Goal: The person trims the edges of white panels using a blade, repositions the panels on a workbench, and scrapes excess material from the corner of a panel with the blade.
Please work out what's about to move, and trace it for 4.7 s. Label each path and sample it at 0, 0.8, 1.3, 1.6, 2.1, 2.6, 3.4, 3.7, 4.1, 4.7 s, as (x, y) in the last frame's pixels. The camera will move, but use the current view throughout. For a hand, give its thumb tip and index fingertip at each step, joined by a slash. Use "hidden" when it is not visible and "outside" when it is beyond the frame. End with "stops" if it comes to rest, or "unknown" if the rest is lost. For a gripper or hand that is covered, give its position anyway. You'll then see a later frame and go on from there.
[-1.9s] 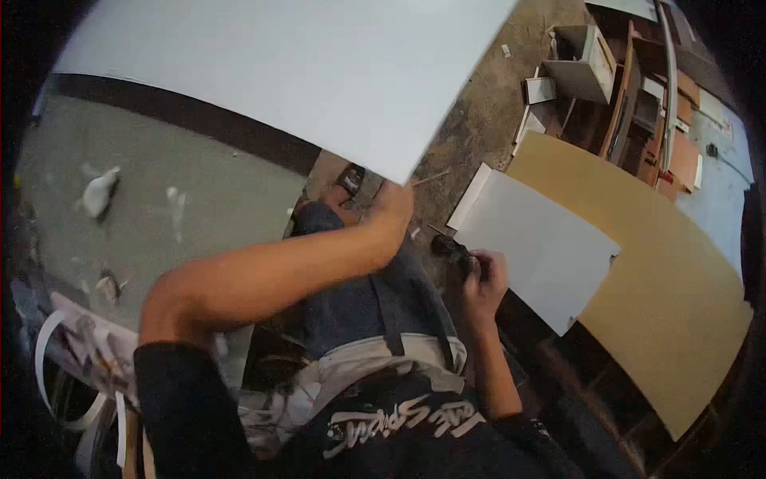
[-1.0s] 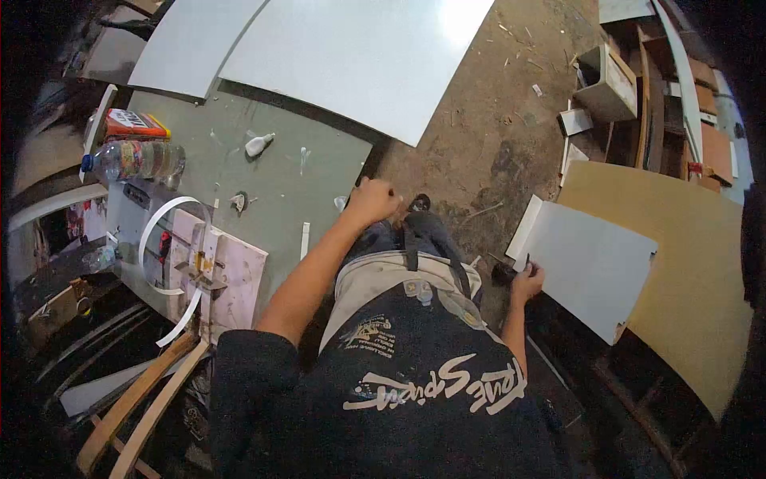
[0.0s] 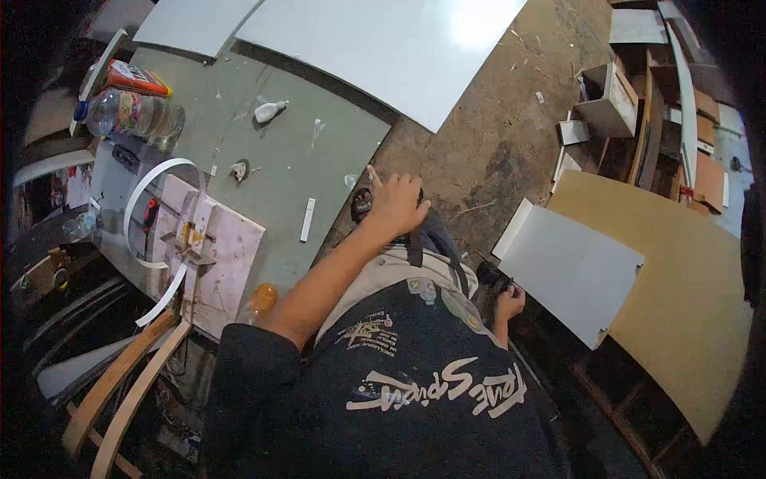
small metal cutter blade: (512, 286) (498, 298) (520, 263) (570, 196) (597, 155) (619, 106) (635, 57) (632, 36) (629, 26) outside
left hand: (426, 204)/(414, 185) (387, 223)/(383, 203) (458, 130)/(462, 109) (643, 88)/(645, 83) (592, 67)/(583, 56) (607, 26)/(601, 21) outside outside outside outside
right hand: (513, 287)/(514, 286) (499, 296)/(500, 296) (520, 265)/(520, 265) (571, 200)/(571, 200) (597, 156)/(597, 157) (599, 172)/(598, 172) (637, 60)/(637, 59) (632, 36)/(632, 36) (629, 26)/(629, 27) (621, 15)/(621, 16)

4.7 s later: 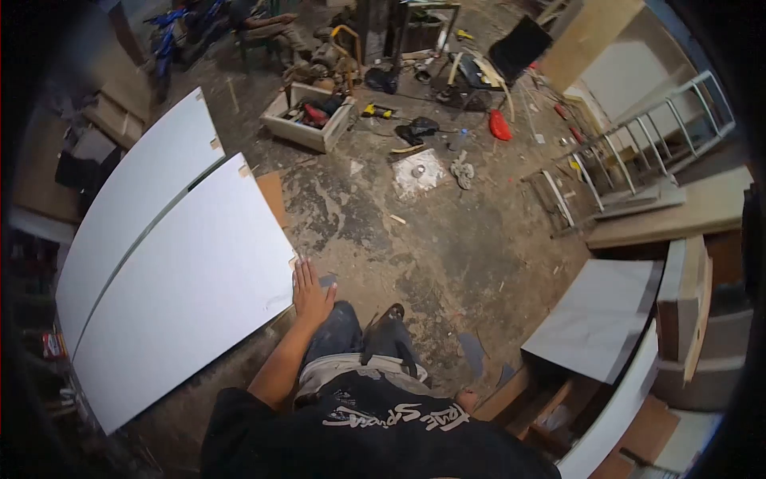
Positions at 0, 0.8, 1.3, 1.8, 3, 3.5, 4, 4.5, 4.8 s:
small metal cutter blade: (446, 356) (482, 229) (446, 167) (413, 105) (390, 103) (386, 103) (385, 105) (350, 116) (320, 119)
left hand: (334, 286)/(308, 261) (282, 189)/(255, 180) (251, 154)/(233, 149) (236, 157)/(220, 155) (235, 159)/(224, 156) (244, 149)/(232, 151) (246, 148)/(233, 150) (223, 170)/(200, 176) (243, 153)/(225, 155)
right hand: (463, 389)/(463, 390) (480, 230)/(481, 229) (443, 170)/(444, 169) (408, 106)/(410, 106) (385, 106)/(389, 105) (380, 105)/(385, 105) (380, 107)/(382, 106) (352, 113)/(356, 114) (298, 110)/(300, 111)

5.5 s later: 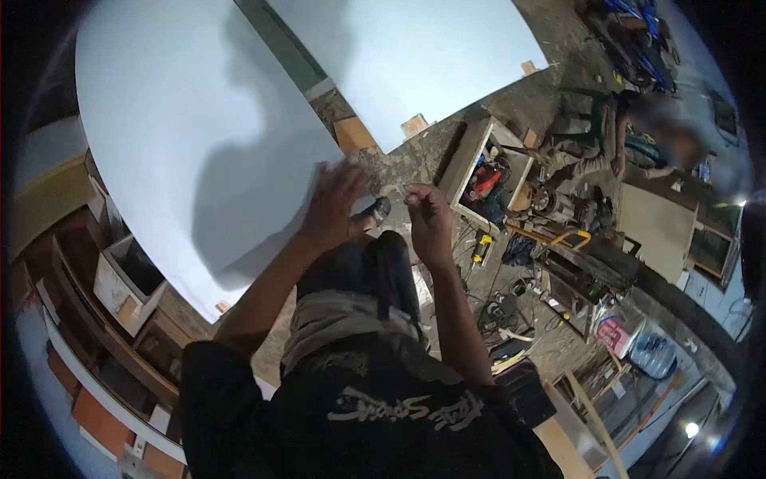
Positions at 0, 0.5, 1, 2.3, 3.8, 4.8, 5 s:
small metal cutter blade: (413, 196) (372, 173) (358, 172) (370, 176) (375, 188) (376, 193) (376, 195)
long white laminated panel: (186, 120) (252, 164) stops
left hand: (362, 208)/(364, 171) (333, 150)/(341, 138) (339, 165)/(340, 159) (338, 174)/(349, 170) (344, 187)/(355, 183) (347, 194)/(357, 188) (348, 195)/(356, 190)
right hand: (410, 199)/(408, 191) (382, 173)/(385, 164) (369, 174)/(374, 165) (375, 175)/(375, 174) (379, 190)/(381, 187) (382, 195)/(384, 191) (383, 198)/(385, 193)

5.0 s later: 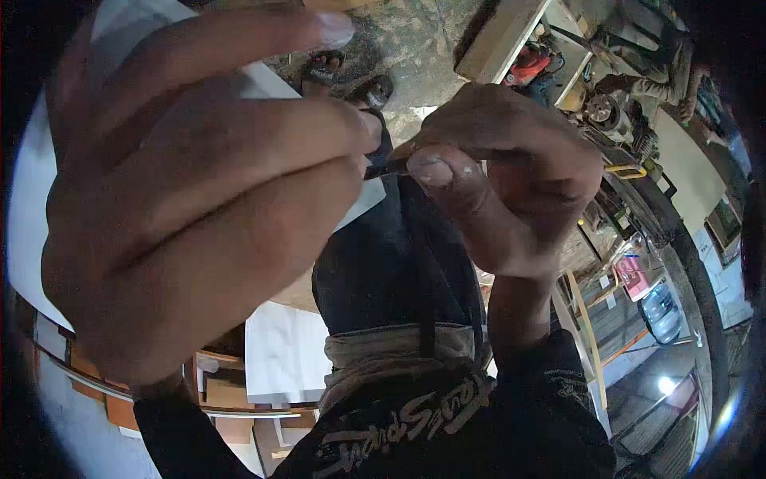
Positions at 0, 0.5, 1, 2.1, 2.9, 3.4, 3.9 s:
small metal cutter blade: (389, 169) (397, 176) (399, 183) (390, 213) (380, 226) (373, 235) (362, 237)
left hand: (256, 189)/(281, 169) (267, 192)/(306, 172) (287, 177)/(313, 166) (272, 162)/(313, 154) (264, 177)/(299, 168) (253, 190)/(285, 179) (236, 194)/(263, 184)
right hand: (416, 175)/(426, 151) (418, 177)/(430, 161) (418, 191)/(421, 175) (397, 215)/(403, 188) (384, 228)/(390, 201) (374, 235)/(380, 206) (351, 229)/(362, 222)

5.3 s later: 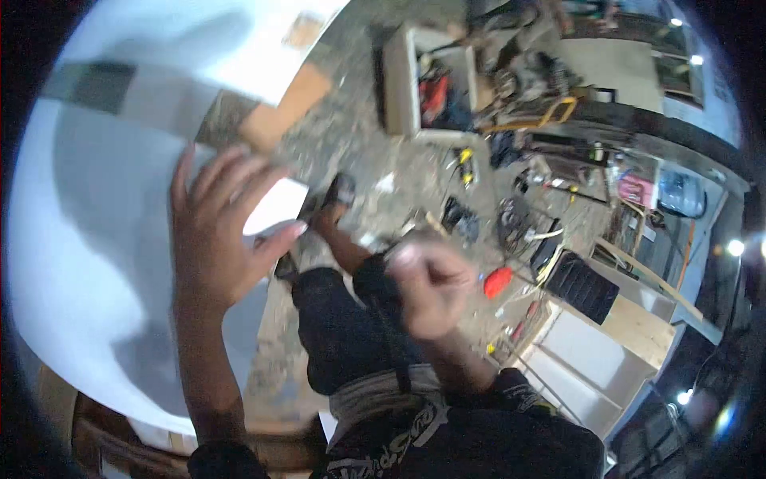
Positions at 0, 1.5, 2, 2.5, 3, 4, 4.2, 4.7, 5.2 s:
small metal cutter blade: hidden (422, 147) (481, 188) (462, 231) (453, 249) (438, 241) (440, 230) (431, 237) (436, 233)
left hand: (290, 226)/(281, 171) (232, 199)/(240, 167) (324, 193)/(307, 155) (275, 206)/(269, 159) (329, 275)/(288, 200) (330, 317)/(329, 261) (319, 306)/(322, 273) (335, 297)/(311, 232) (333, 291)/(313, 226)
right hand: (401, 255)/(392, 255) (437, 146)/(420, 168) (493, 181)/(483, 183) (469, 271)/(472, 274) (455, 248)/(450, 253) (443, 238)/(445, 238) (441, 226)/(437, 231) (434, 239)/(433, 241) (440, 233)/(434, 236)

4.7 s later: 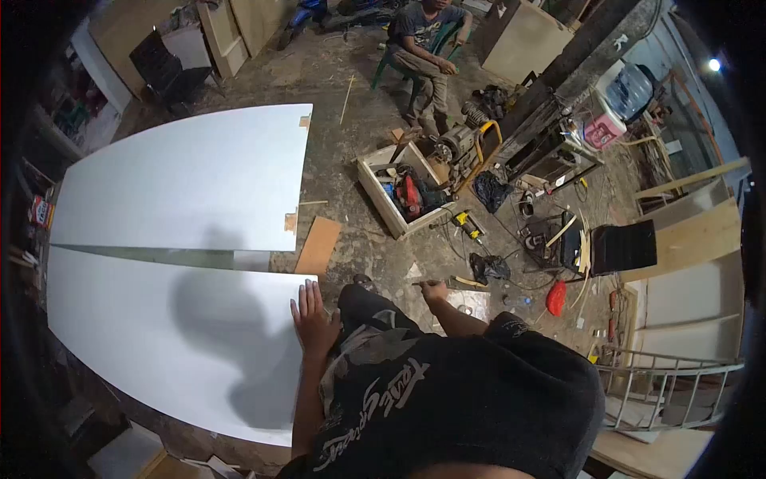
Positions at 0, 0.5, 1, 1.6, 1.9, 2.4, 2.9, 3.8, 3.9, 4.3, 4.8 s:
small metal cutter blade: (420, 284) (414, 279) (355, 277) (329, 298) (307, 296) (286, 300) (291, 296) (300, 301) (300, 300) (285, 290) (282, 285)
long white laminated panel: (156, 335) (156, 335) (156, 335) (156, 335) (156, 335) (156, 335) (156, 335) (156, 335) (156, 335) (156, 335) (159, 355)
left hand: (338, 310)/(315, 284) (336, 308)/(315, 282) (333, 306)/(310, 291) (324, 306)/(318, 303) (303, 311)/(305, 308) (287, 314)/(289, 311) (293, 309)/(296, 307) (303, 308)/(302, 304) (303, 308)/(302, 303) (286, 326)/(271, 318) (273, 426)/(270, 447)
right hand: (421, 284)/(424, 286) (414, 277)/(416, 281) (348, 279)/(347, 282) (328, 303)/(328, 304) (327, 292)/(326, 289) (330, 303)/(322, 280) (330, 301)/(319, 276) (310, 301)/(299, 282) (311, 301)/(301, 287) (295, 288)/(293, 285) (285, 281)/(292, 279)

